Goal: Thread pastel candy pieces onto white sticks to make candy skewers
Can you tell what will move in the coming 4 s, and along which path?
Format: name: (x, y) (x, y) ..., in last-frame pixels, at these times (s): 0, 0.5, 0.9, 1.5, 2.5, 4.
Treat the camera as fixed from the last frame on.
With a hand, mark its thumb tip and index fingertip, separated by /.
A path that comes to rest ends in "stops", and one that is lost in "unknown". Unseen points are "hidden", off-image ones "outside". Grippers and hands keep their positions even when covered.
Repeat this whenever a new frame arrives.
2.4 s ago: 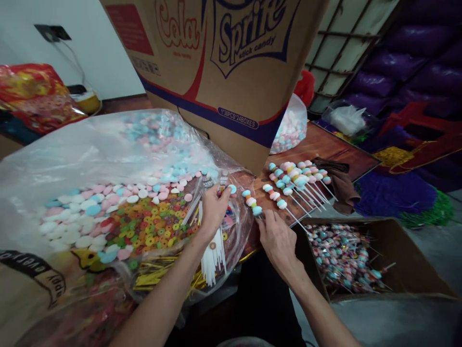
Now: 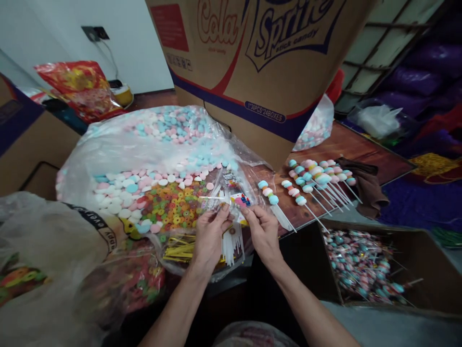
pastel candy skewer: (271, 196) (271, 196) (271, 196) (271, 196) (271, 196) (254, 220)
clear printed candy wrapper: (232, 201) (228, 214) (227, 214) (234, 206) (227, 205) (213, 209)
blue candy piece: (263, 184) (263, 184) (263, 184) (263, 184) (263, 184) (237, 214)
left hand: (231, 205)/(227, 207) (210, 200)/(210, 203) (209, 200)/(206, 215) (221, 207)/(215, 210) (213, 198)/(211, 203) (198, 199)/(198, 204)
right hand: (244, 208)/(247, 222) (246, 210)/(254, 226) (247, 212)/(252, 225) (253, 205)/(261, 223) (277, 206)/(280, 210) (281, 236)/(275, 234)

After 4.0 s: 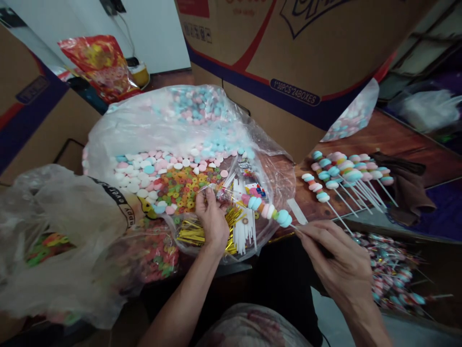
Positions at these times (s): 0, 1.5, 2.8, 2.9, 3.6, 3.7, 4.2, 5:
pastel candy skewer: (271, 212) (250, 214) (255, 208) (254, 208) (249, 211) (249, 211) (247, 207) (249, 211)
left hand: (213, 185)/(212, 190) (231, 184)/(238, 191) (224, 181)/(233, 182) (222, 181)/(228, 182) (230, 182)/(235, 187) (233, 183)/(238, 189) (235, 181)/(244, 190) (226, 182)/(235, 189)
right hand: (301, 232)/(295, 229) (269, 235)/(265, 239) (272, 226)/(270, 233) (273, 226)/(271, 234) (267, 227)/(264, 235) (268, 228)/(263, 234) (266, 226)/(260, 229) (273, 223)/(269, 229)

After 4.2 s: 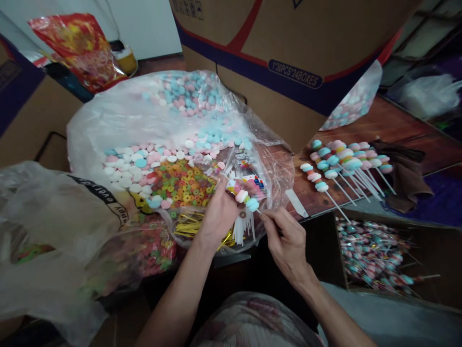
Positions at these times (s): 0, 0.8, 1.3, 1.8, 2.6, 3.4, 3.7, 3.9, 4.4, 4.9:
pastel candy skewer: (245, 199) (247, 203) (256, 201) (283, 198) (260, 169) (276, 168) (256, 173) (241, 177) (272, 166) (278, 195)
clear printed candy wrapper: (224, 181) (223, 190) (228, 187) (229, 182) (234, 186) (232, 187) (234, 190) (232, 189) (235, 188) (233, 183)
blue candy piece: hidden hidden hidden (268, 184) (255, 147) (275, 147) (251, 152) (230, 160) (272, 146) (267, 177)
left hand: (232, 173)/(241, 182) (222, 174)/(232, 182) (219, 177)/(219, 181) (214, 174)/(213, 177) (230, 183)/(231, 187) (215, 177)/(216, 181) (220, 177)/(221, 182) (225, 180)/(227, 182) (228, 183)/(228, 189) (219, 176)/(221, 177)
right hand: (264, 217)/(258, 221) (271, 214)/(267, 220) (281, 217)/(275, 217) (302, 217)/(299, 221) (253, 194)/(255, 203) (267, 196)/(260, 194) (251, 203)/(248, 199) (242, 203)/(243, 203) (257, 192)/(261, 203) (292, 217)/(293, 237)

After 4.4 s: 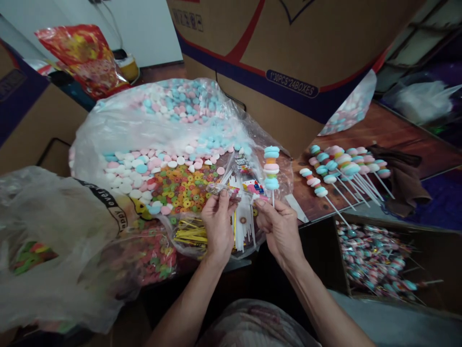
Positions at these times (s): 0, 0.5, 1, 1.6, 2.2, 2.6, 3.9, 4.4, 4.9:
pastel candy skewer: (271, 172) (278, 200) (275, 208) (264, 212) (259, 210) (254, 210) (258, 211) (252, 211) (251, 216)
blue candy piece: (271, 152) (266, 183) (262, 195) hidden hidden hidden hidden hidden hidden
left hand: (228, 189)/(228, 194) (219, 181)/(221, 183) (222, 179)/(222, 183) (223, 180)/(223, 186) (224, 180)/(226, 185) (243, 184)/(243, 189) (246, 190)/(246, 193) (238, 189)/(245, 189) (240, 190)/(253, 193)
right hand: (257, 198)/(261, 208) (292, 223)/(293, 243) (295, 232)/(290, 237) (287, 232)/(284, 239) (280, 228)/(274, 225) (279, 225)/(269, 223) (259, 209)/(258, 203) (253, 215)/(251, 211) (251, 212)/(250, 217)

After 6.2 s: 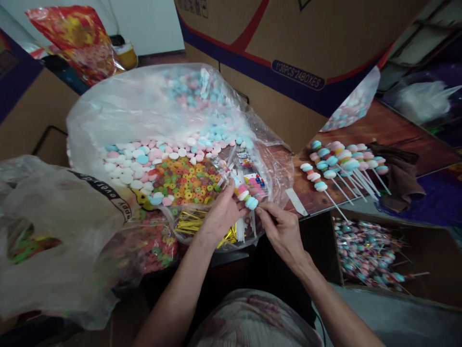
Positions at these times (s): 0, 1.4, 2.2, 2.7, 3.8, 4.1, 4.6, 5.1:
pastel candy skewer: (245, 196) (238, 194) (238, 189) (235, 197) (232, 192) (233, 188) (234, 188) (239, 184)
left hand: (238, 178)/(249, 186) (246, 180)/(246, 188) (241, 176)/(245, 186) (224, 167)/(231, 175) (239, 179)/(237, 187) (237, 175)/(238, 182) (236, 178)/(243, 186) (238, 186)/(237, 190)
right hand: (259, 210)/(254, 214) (247, 205)/(248, 200) (253, 205)/(244, 207) (253, 218)/(250, 223) (244, 211)/(237, 211) (245, 207)/(239, 204) (245, 202)/(238, 200) (251, 203)/(244, 200)

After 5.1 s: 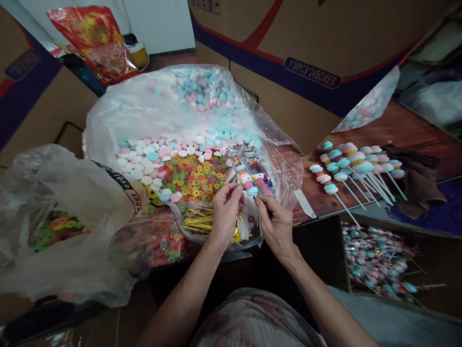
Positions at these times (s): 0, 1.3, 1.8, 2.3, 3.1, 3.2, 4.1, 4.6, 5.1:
pastel candy skewer: (247, 182) (245, 184) (243, 185) (243, 184) (237, 189) (238, 191) (240, 188) (234, 189) (235, 187)
clear printed candy wrapper: (243, 174) (241, 175) (238, 178) (238, 176) (232, 183) (234, 186) (236, 184) (226, 180) (228, 180)
left hand: (246, 184)/(245, 189) (245, 189)/(244, 192) (247, 194)/(245, 199) (242, 189)/(241, 196) (242, 179)/(242, 181) (245, 181)/(245, 184) (236, 174)/(242, 178) (240, 177)/(243, 183) (244, 180)/(244, 183)
right hand: (258, 202)/(252, 199) (257, 203)/(252, 202) (257, 202)/(253, 207) (256, 201)/(251, 204) (249, 206)/(243, 200) (250, 204)/(243, 202) (252, 203)/(247, 201) (248, 210)/(241, 194) (248, 206)/(246, 200)

